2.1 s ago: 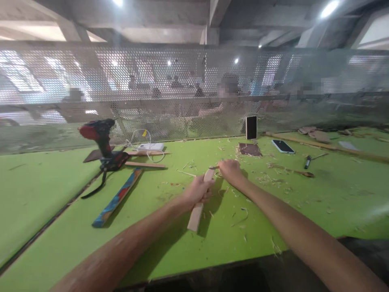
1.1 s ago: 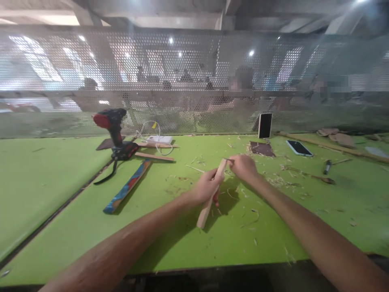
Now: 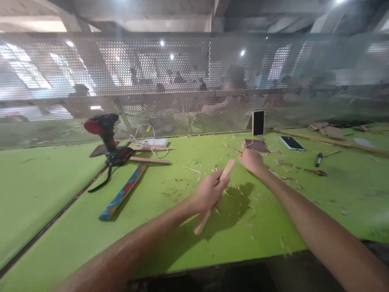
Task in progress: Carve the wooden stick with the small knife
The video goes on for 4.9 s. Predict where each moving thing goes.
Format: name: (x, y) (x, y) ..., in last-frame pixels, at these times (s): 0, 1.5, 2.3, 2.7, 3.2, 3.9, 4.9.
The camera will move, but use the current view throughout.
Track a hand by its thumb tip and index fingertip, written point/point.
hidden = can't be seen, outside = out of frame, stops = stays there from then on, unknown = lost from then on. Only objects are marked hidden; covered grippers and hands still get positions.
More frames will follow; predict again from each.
flat wooden stick: (215, 195) (230, 195) (224, 203) (221, 198) (218, 195) (201, 176) (200, 174)
small carving knife: (248, 157) (220, 166) (222, 167) (225, 165) (231, 162) stops
left hand: (227, 178)/(226, 185) (233, 199)/(236, 192) (236, 205)/(230, 202) (231, 195)/(226, 194) (228, 195)/(227, 193) (206, 178)/(205, 178) (206, 177)/(205, 176)
right hand: (239, 155)/(241, 159) (216, 169)/(217, 174) (216, 169)/(217, 174) (219, 167)/(221, 173) (225, 161)/(225, 167) (222, 162)/(225, 170) (218, 161)/(225, 169)

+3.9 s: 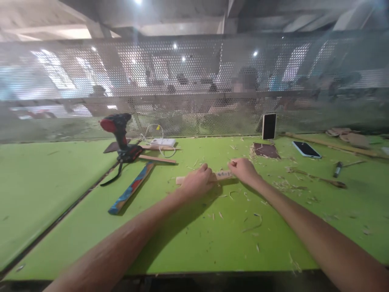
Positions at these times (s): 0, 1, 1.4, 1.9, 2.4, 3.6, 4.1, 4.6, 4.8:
flat wooden stick: (207, 178) (206, 176) (205, 176) (205, 177) (205, 177) (204, 178) (204, 178) (203, 179) (198, 178)
small carving knife: (240, 166) (238, 167) (237, 167) (233, 169) (233, 170) stops
right hand: (229, 165)/(232, 173) (225, 164)/(232, 173) (226, 165)/(231, 173) (223, 170)/(228, 177) (223, 170)/(228, 177) (218, 168)/(229, 176) (217, 168)/(229, 176) (220, 171)/(228, 177) (220, 170)/(225, 176)

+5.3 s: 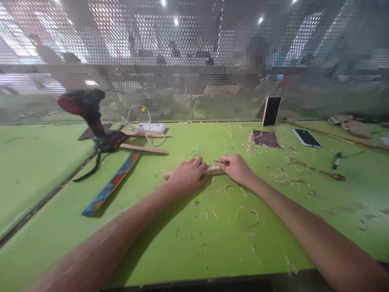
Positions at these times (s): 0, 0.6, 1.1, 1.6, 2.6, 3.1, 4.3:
small carving knife: (230, 165) (228, 165) (231, 165) (226, 160) (227, 160) (230, 158) (242, 154)
right hand: (218, 165)/(223, 170) (217, 166)/(223, 170) (216, 162)/(224, 169) (213, 159)/(221, 165) (215, 159)/(221, 163) (218, 156)/(225, 162) (236, 154)/(244, 158)

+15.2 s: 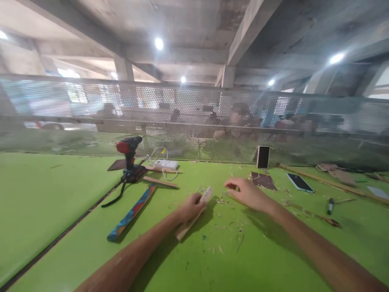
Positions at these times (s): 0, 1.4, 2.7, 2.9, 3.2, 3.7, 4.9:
small carving knife: hidden (233, 196) (232, 199) (226, 202) (231, 197) stops
left hand: (207, 202)/(205, 203) (210, 199)/(209, 200) (214, 206)/(209, 213) (213, 207)/(210, 212) stops

